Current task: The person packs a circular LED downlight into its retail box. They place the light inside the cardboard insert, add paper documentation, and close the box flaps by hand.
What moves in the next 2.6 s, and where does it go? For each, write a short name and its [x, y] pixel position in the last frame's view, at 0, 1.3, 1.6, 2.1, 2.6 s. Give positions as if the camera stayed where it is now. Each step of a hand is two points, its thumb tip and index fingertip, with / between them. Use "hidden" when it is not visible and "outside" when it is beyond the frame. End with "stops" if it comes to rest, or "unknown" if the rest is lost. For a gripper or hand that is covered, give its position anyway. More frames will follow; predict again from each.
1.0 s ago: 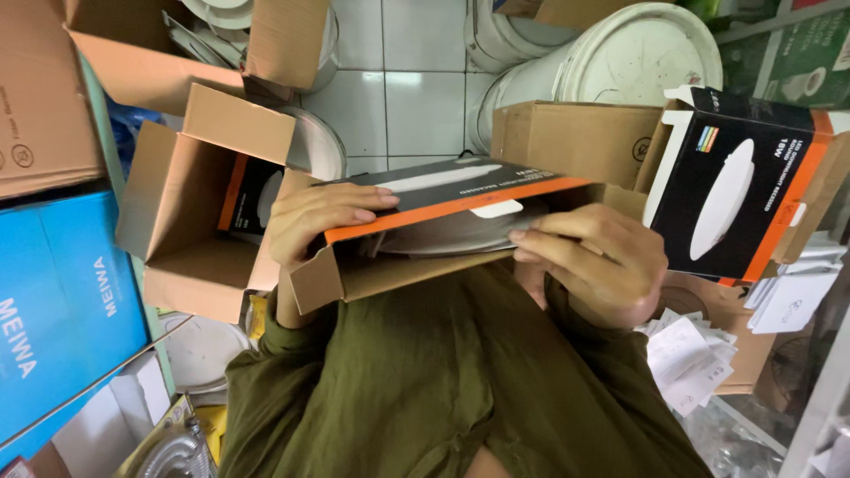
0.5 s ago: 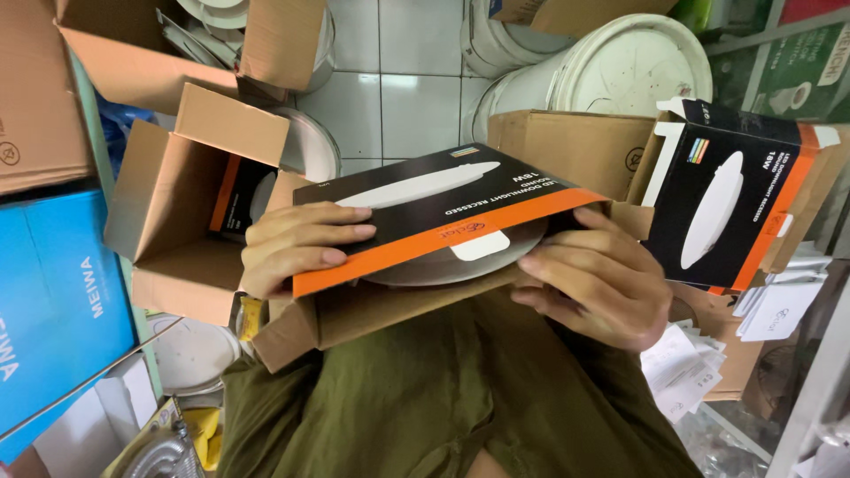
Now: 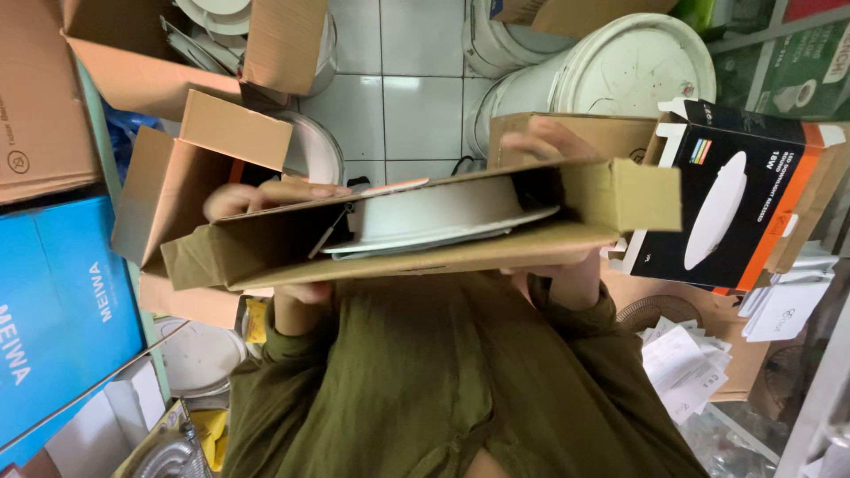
black and orange downlight retail box: [425, 226] [430, 207] [415, 213] [383, 234] [376, 272]
left hand: [323, 288]/[267, 195] [297, 196]/[319, 157] [292, 189]/[321, 159] [252, 216]/[279, 162] [267, 265]/[272, 228]
right hand: [647, 197]/[579, 121] [555, 183]/[562, 133] [502, 199]/[514, 161] [466, 230]/[510, 193] [459, 298]/[465, 253]

